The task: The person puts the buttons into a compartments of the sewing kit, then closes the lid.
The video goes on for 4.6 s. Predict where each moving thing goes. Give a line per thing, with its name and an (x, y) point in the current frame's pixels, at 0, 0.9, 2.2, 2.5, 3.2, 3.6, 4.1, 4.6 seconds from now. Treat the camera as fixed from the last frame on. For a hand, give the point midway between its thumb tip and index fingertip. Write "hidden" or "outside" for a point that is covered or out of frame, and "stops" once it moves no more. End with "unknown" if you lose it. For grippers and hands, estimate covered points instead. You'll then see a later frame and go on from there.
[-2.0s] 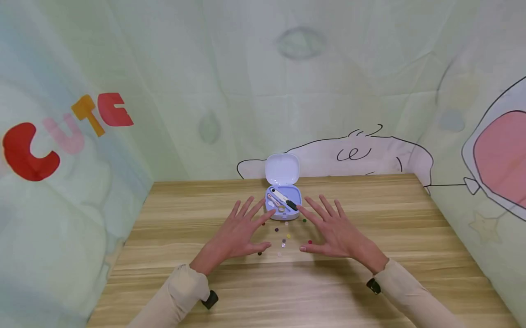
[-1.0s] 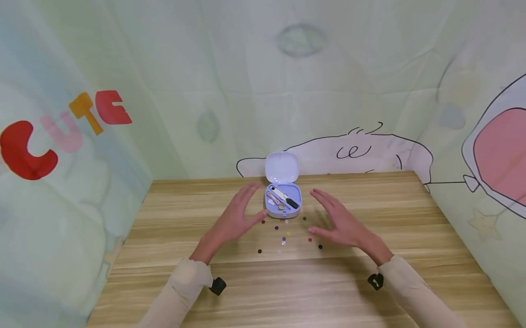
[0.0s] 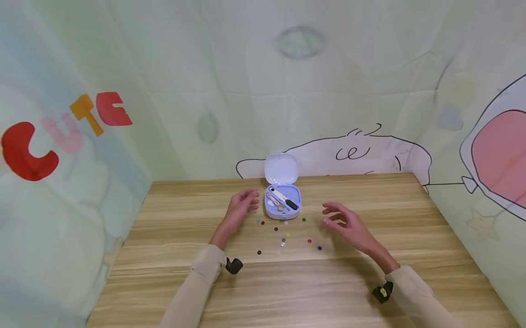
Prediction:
dark blue button: (320, 248) (320, 248) (320, 248) (319, 247) hidden hidden hidden (309, 208)
left hand: (247, 191) (257, 199) stops
right hand: (313, 212) (312, 226) (309, 247) (308, 247) (309, 250) (308, 251) (307, 247) (300, 208)

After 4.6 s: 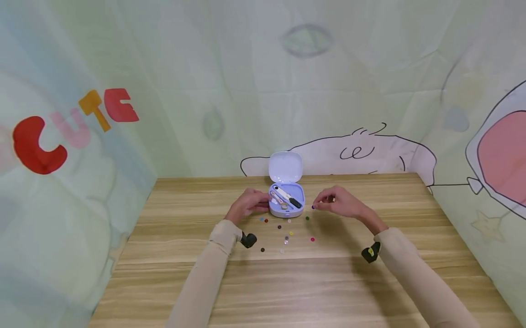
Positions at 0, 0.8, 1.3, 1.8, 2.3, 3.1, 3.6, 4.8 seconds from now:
dark blue button: (313, 207) (293, 180) (291, 184) (290, 190) stops
right hand: (304, 206) (285, 179) (282, 183) (286, 183) (296, 197) (298, 218) (298, 219) (298, 210)

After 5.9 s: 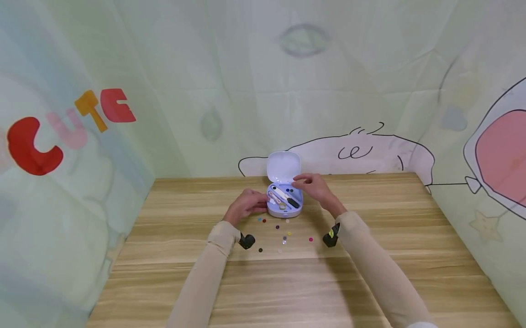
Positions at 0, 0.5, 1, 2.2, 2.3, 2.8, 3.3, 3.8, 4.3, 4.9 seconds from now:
bright pink button: (311, 240) (311, 240) (311, 240) (311, 241) (311, 241) (307, 227) (303, 213) (299, 199) (294, 183) (295, 189)
right hand: (283, 182) (289, 194) (292, 216) (301, 240) (301, 240) (301, 238) (298, 222) (289, 199) (285, 182) (283, 183)

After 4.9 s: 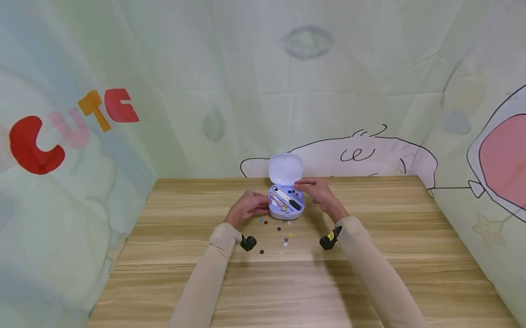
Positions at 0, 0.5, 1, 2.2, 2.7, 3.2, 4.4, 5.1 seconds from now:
yellow button: (290, 235) (290, 235) (290, 235) (290, 235) (290, 236) (290, 239) (296, 181) hidden
right hand: (285, 185) (286, 186) (284, 202) (281, 235) (280, 236) (281, 237) (287, 179) (286, 184)

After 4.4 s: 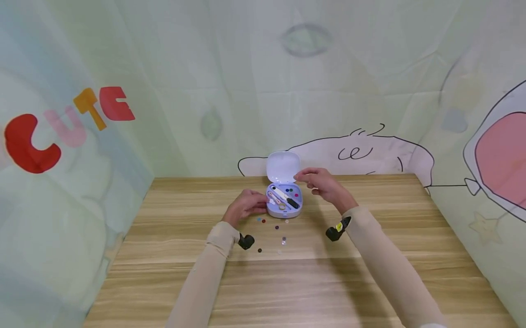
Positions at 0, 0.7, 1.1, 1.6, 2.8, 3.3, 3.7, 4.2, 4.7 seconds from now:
right hand: (285, 178) (284, 183) (282, 183) (281, 184) (275, 226) (274, 237) stops

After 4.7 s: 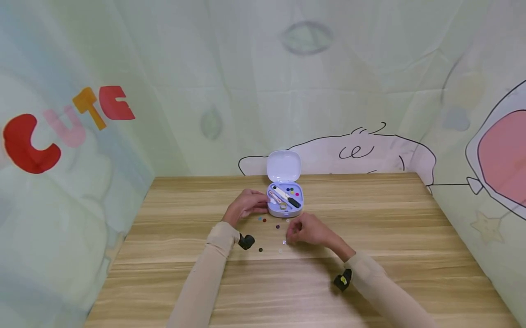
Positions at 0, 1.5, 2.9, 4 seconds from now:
right hand: (279, 237) (287, 183) (277, 215) (274, 242)

